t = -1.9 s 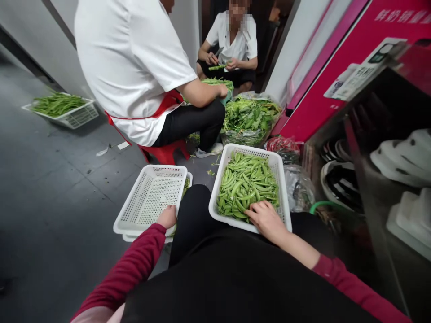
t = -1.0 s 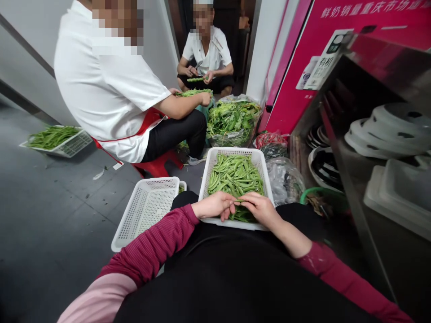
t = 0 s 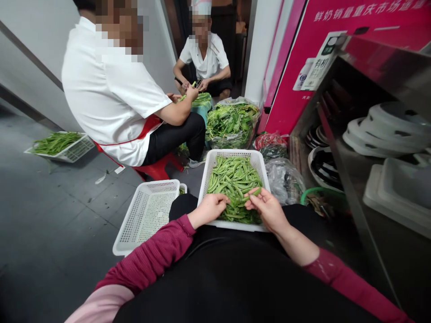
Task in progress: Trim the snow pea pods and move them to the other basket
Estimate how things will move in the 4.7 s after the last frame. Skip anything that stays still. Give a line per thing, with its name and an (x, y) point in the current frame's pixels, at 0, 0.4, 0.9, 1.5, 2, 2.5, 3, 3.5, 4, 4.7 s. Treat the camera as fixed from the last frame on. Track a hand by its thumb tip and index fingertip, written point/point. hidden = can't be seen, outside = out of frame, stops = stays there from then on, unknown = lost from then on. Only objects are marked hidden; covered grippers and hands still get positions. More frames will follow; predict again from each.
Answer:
handful of green snow pea pods: (252, 194) (243, 197) (254, 189) (236, 214) (234, 211) (235, 209) (247, 199) (237, 199) (260, 191) (235, 206)
left hand: (224, 203)/(230, 205) (234, 209)/(231, 213) (221, 204)/(223, 211) (217, 206)/(218, 214) (230, 210)/(230, 217) (227, 211)/(227, 218) (230, 209)/(235, 211) (228, 197)/(231, 200) (221, 202)/(220, 210) (225, 209)/(226, 212)
right hand: (253, 196)/(252, 194) (242, 200)/(240, 193) (261, 181)/(259, 181) (236, 216)/(235, 214) (237, 212)/(232, 210) (236, 209)/(233, 207) (245, 198)/(243, 195) (233, 203)/(234, 203) (262, 181)/(260, 184) (238, 206)/(232, 205)

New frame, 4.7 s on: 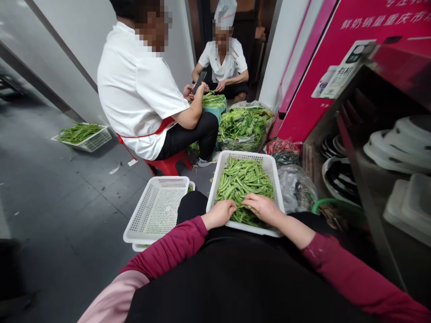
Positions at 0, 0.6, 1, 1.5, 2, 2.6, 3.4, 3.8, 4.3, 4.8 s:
handful of green snow pea pods: (245, 206) (262, 201) (260, 198) (248, 207) (236, 207) (248, 202) (272, 191) (267, 196) (248, 201) (238, 203)
left hand: (236, 208)/(236, 211) (231, 204)/(234, 208) (243, 206)/(241, 212) (238, 196)/(238, 204) (221, 204)/(224, 206) (242, 201)/(240, 208) (231, 201)/(237, 201) (244, 205)/(247, 213) (239, 201)/(236, 209) (233, 201)/(229, 206)
right hand: (248, 206)/(241, 205) (256, 196)/(253, 193) (258, 196)/(252, 189) (249, 195)/(250, 200) (235, 207)/(237, 205) (248, 202)/(243, 200) (262, 190)/(263, 186) (261, 193)/(262, 187) (241, 206)/(244, 208) (239, 203)/(240, 204)

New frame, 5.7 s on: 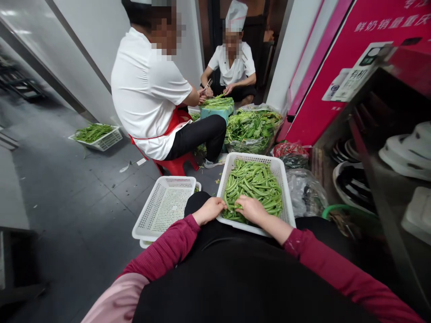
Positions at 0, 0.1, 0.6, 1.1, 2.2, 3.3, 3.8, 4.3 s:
handful of green snow pea pods: (237, 206) (241, 207) (255, 202) (264, 200) (248, 208) (258, 204) (272, 198) (267, 202)
left hand: (225, 205)/(229, 209) (231, 206)/(233, 211) (238, 205)/(237, 209) (247, 205)/(252, 207) (232, 192)/(225, 200) (248, 204)/(245, 205) (240, 206)/(240, 208) (254, 210)/(254, 217)
right hand: (236, 210)/(237, 209) (239, 209)/(239, 207) (247, 200)/(250, 200) (257, 196)/(259, 196) (254, 212)/(250, 214) (252, 208)/(254, 203) (261, 200)/(265, 196) (259, 201)/(261, 198)

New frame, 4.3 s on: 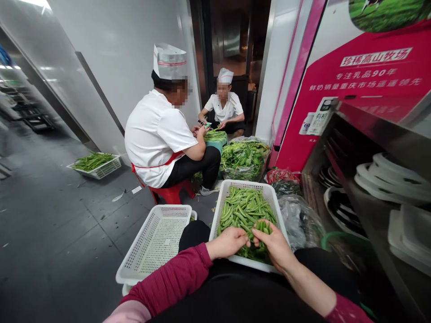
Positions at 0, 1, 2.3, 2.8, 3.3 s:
handful of green snow pea pods: (261, 230) (251, 233) (259, 252) (263, 252) (259, 253)
left hand: (249, 238)/(250, 247) (225, 216)/(221, 226) (243, 243)/(246, 248) (235, 233)/(239, 233) (249, 261)/(247, 260)
right hand: (253, 228)/(255, 226) (250, 234)/(251, 230) (247, 235)/(250, 239) (255, 246)/(255, 251) (251, 256)/(251, 252)

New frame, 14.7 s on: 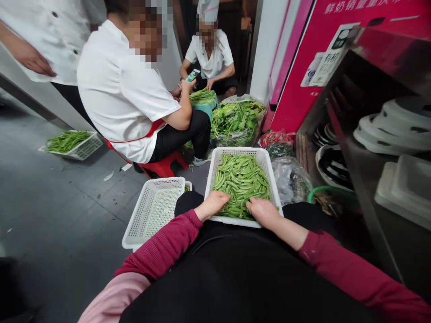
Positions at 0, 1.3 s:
left hand: (231, 195)/(226, 204) (239, 216)/(235, 215)
right hand: (255, 207)/(253, 208) (249, 218)/(245, 214)

